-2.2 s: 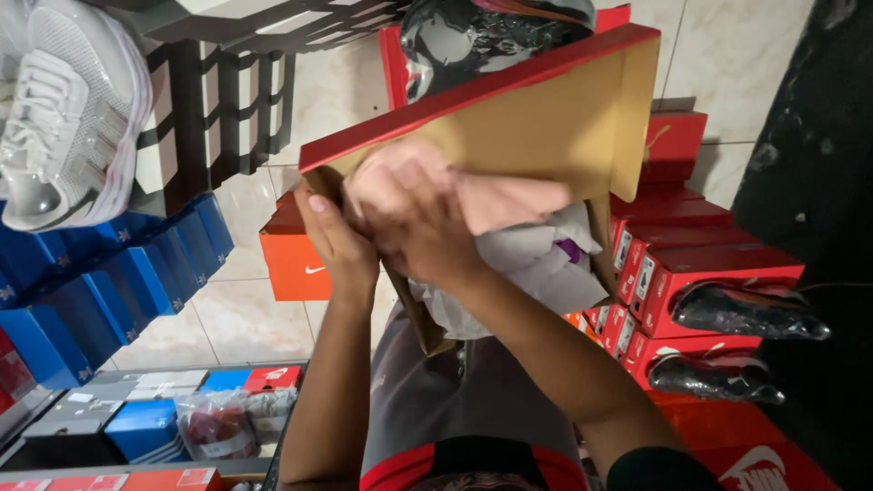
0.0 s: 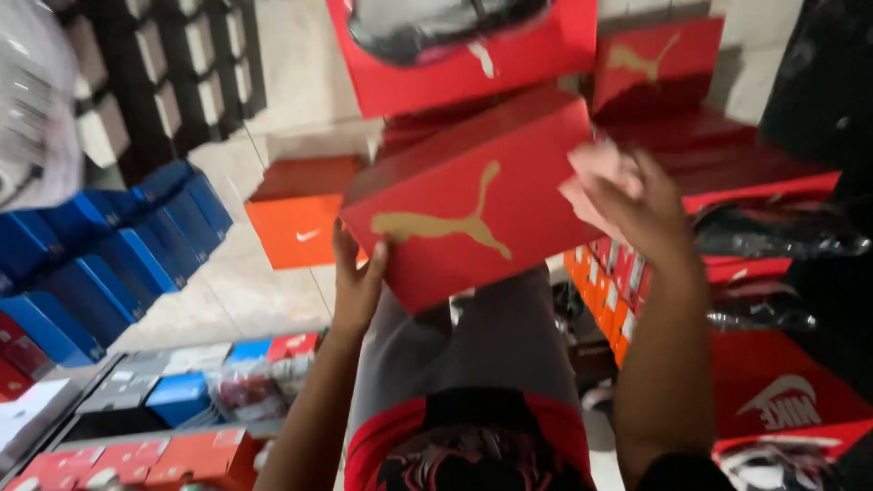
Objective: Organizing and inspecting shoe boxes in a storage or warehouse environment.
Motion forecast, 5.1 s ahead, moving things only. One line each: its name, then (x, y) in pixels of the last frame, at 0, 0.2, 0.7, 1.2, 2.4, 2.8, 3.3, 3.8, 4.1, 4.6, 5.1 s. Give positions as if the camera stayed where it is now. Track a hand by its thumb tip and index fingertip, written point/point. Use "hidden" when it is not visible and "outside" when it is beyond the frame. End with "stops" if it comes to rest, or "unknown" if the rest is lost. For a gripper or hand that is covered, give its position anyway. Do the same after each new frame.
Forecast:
red Puma shoe box with gold logo: (467, 202) (449, 208) (810, 85) (749, 34) (716, 52) (707, 53) (706, 62) stops
pink cleaning cloth: (600, 184) (562, 185) outside (825, 32) (765, 66) (753, 72) (771, 67) (775, 185) (632, 266) (532, 316) (474, 294)
left hand: (379, 244)/(342, 222) (375, 236)/(359, 236) (686, 114)/(666, 95) (692, 43)/(675, 52) (681, 51)/(650, 24) (679, 51)/(647, 21) (688, 49)/(644, 39) (767, 217)/(751, 187) (618, 284)/(607, 261) (518, 349)/(496, 293) (483, 334)/(432, 283)
right hand: (590, 192)/(593, 172) (551, 199)/(584, 154) outside (813, 28)/(828, 7) (758, 61)/(762, 44) (745, 69)/(756, 49) (763, 59)/(791, 46) (770, 190)/(768, 176) (633, 308)/(669, 233) (533, 333)/(537, 283) (495, 333)/(458, 238)

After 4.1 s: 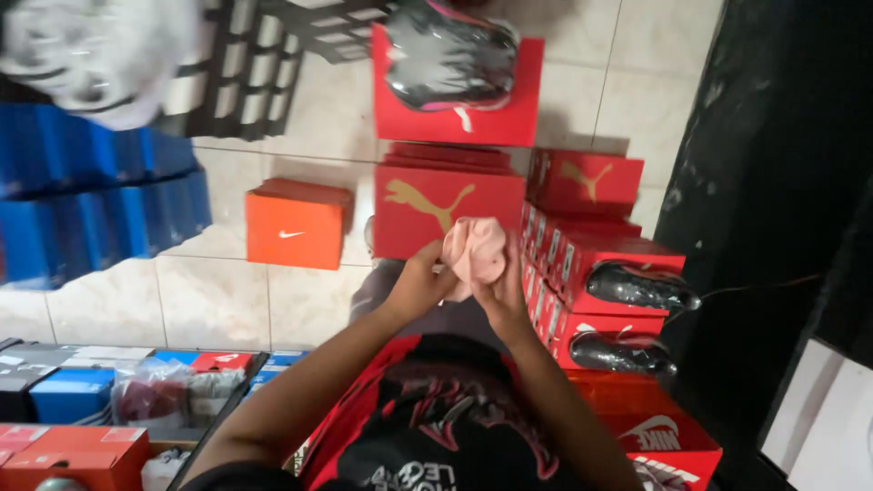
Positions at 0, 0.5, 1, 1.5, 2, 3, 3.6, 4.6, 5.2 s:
pink cleaning cloth: (475, 254) (380, 244) (340, 208) (199, 260) (182, 234) (98, 245) outside (239, 227) (177, 224)
orange Nike shoe box: (296, 226) (296, 226) (296, 226) (296, 226) (296, 226) (136, 229) (170, 226) (256, 258) (298, 184)
left hand: (464, 267)/(459, 247) (364, 268)/(359, 220) (336, 234)/(314, 192) (130, 311)/(129, 297) (146, 258)/(145, 255) (51, 224)/(56, 211) (37, 244)/(15, 194) (191, 335)/(96, 278) (180, 229)/(119, 157)
right hand: (469, 285)/(504, 237) (381, 264)/(387, 212) (349, 246)/(343, 169) (179, 268)/(195, 222) (162, 234)/(191, 211) (94, 247)/(98, 226) outside (232, 250)/(205, 238) (187, 274)/(181, 227)

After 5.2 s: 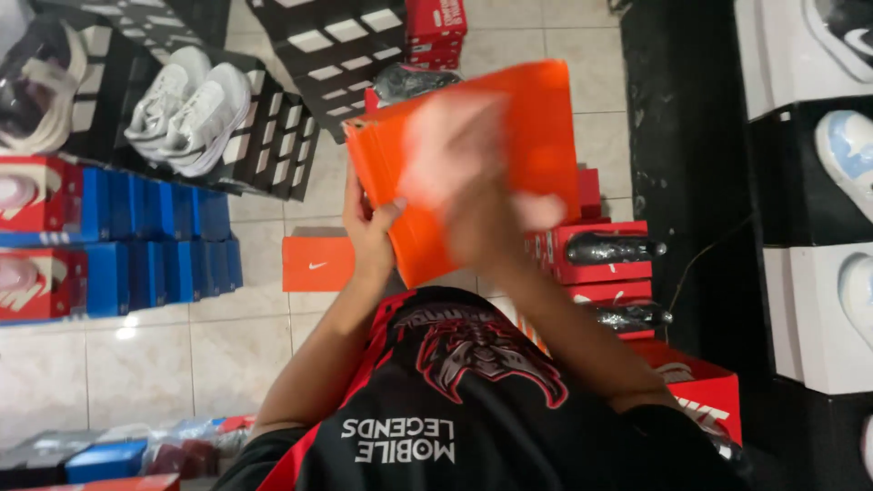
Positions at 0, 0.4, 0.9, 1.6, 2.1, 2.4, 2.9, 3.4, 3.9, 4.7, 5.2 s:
pink cleaning cloth: (457, 153) (434, 110) (523, 108) (675, 82) (706, 42) (623, 124) (638, 224) (649, 183) (636, 195) (633, 191) (493, 175)
orange Nike shoe box: (467, 170) (433, 168) (430, 173) (514, 114) (533, 91) (541, 96) (587, 164) (589, 202) (598, 209) (590, 192) (590, 192)
left hand: (403, 200)/(354, 150) (351, 177)/(334, 128) (324, 160)/(365, 143) (472, 134)/(477, 126) (520, 105)/(517, 114) (534, 100)/(516, 110) (594, 132)/(554, 134) (584, 180)/(568, 175) (589, 183)/(574, 184) (598, 160)/(588, 170) (466, 173)/(472, 177)
right hand: (463, 195)/(451, 161) (413, 152)/(409, 148) (519, 71)/(508, 17) (686, 82)/(679, 70) (680, 71)/(722, 17) (603, 142)/(632, 100) (650, 224)/(629, 211) (664, 175)/(659, 179) (648, 185)/(647, 186) (650, 178)/(663, 184) (487, 171)/(491, 151)

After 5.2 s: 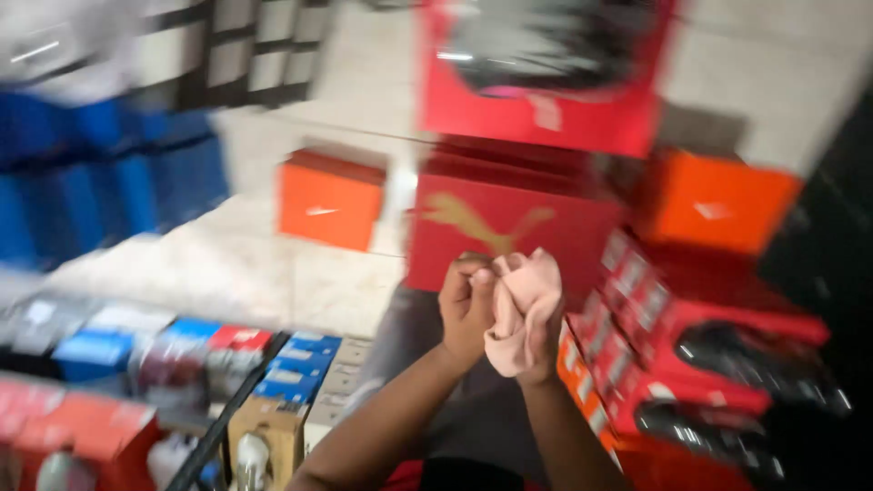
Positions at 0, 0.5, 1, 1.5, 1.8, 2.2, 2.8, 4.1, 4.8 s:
pink cleaning cloth: (522, 311) (284, 291) (340, 198) (306, 224) (261, 245) (320, 212) (393, 430) (554, 306) (254, 331)
orange Nike shoe box: (329, 202) (329, 202) (320, 173) (312, 209) (274, 236) (281, 175) (477, 140) (379, 246) (430, 157)
left hand: (480, 273)/(489, 275) (219, 271)/(224, 265) (260, 167)/(239, 154) (223, 197)/(220, 196) (149, 247)/(142, 209) (139, 269)/(86, 191) (309, 246)/(266, 148) (224, 434)/(61, 318) (234, 309)/(152, 212)
right hand: (514, 307)/(541, 267) (283, 303)/(295, 256) (344, 197)/(343, 184) (314, 222)/(312, 214) (260, 248)/(255, 226) (296, 268)/(372, 130) (338, 410)/(312, 422) (524, 233)/(517, 153) (247, 345)/(193, 301)

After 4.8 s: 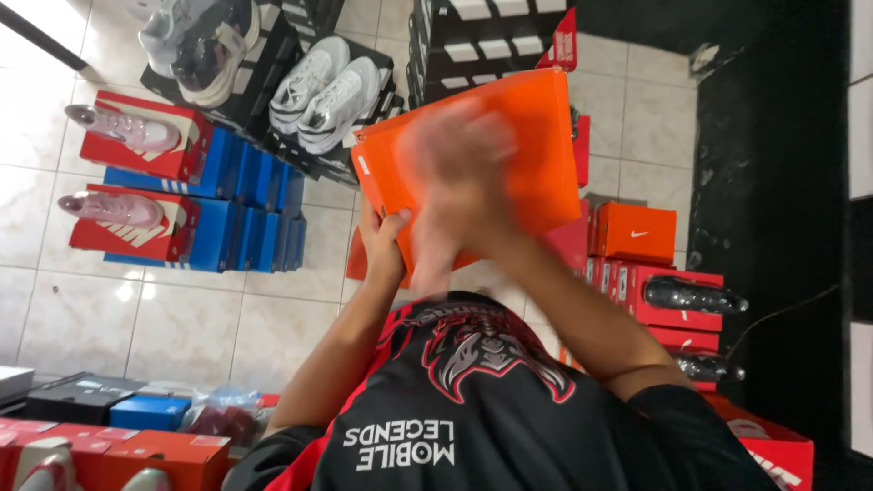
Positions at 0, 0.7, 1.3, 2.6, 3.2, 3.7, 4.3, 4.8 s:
pink cleaning cloth: (447, 170) (488, 144) (428, 165) (507, 90) (453, 130) (427, 256) (515, 221) (429, 197)
orange Nike shoe box: (471, 177) (425, 177) (436, 175) (391, 128) (373, 132) (381, 126) (410, 158) (361, 110)
left hand: (403, 213)/(376, 171) (373, 208)/(335, 170) (376, 212)/(339, 177) (324, 192)/(350, 183) (309, 198)/(344, 184) (325, 211)/(289, 197) (336, 145)/(333, 134) (291, 156)/(326, 143)
right hand: (434, 191)/(440, 148) (457, 148)/(452, 101) (426, 177)/(404, 125) (474, 120)/(498, 59) (427, 178)/(445, 109) (430, 207)/(440, 147) (485, 155)/(461, 151) (400, 247)/(408, 201)

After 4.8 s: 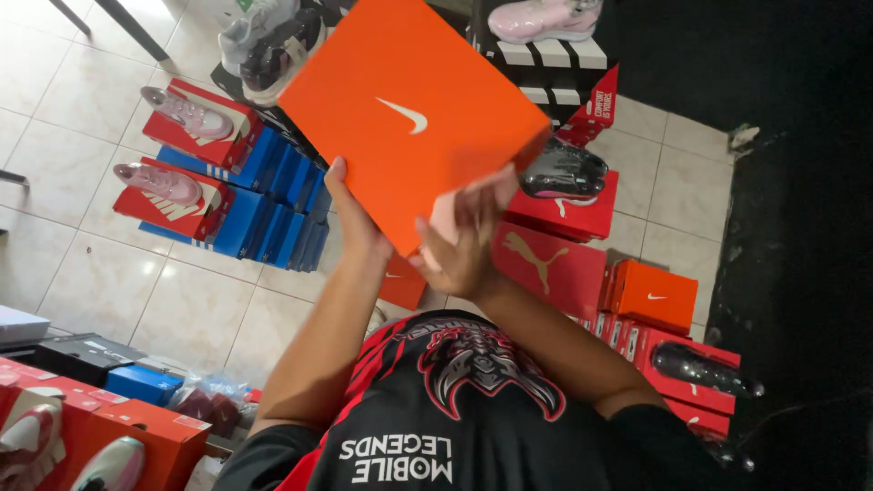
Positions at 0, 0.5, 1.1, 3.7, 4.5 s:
pink cleaning cloth: (461, 215) (442, 242) (535, 182) (557, 226) (585, 327)
orange Nike shoe box: (413, 120) (416, 118) (418, 121) (481, 160) (517, 312)
left hand: (338, 152)/(372, 145) (354, 149)/(380, 149) (359, 170)/(328, 165) (391, 182)/(396, 170) (518, 278)/(577, 238)
right hand: (423, 259)/(440, 216) (420, 266)/(418, 230) (570, 155)/(587, 119) (576, 216)/(550, 212) (563, 354)/(574, 282)

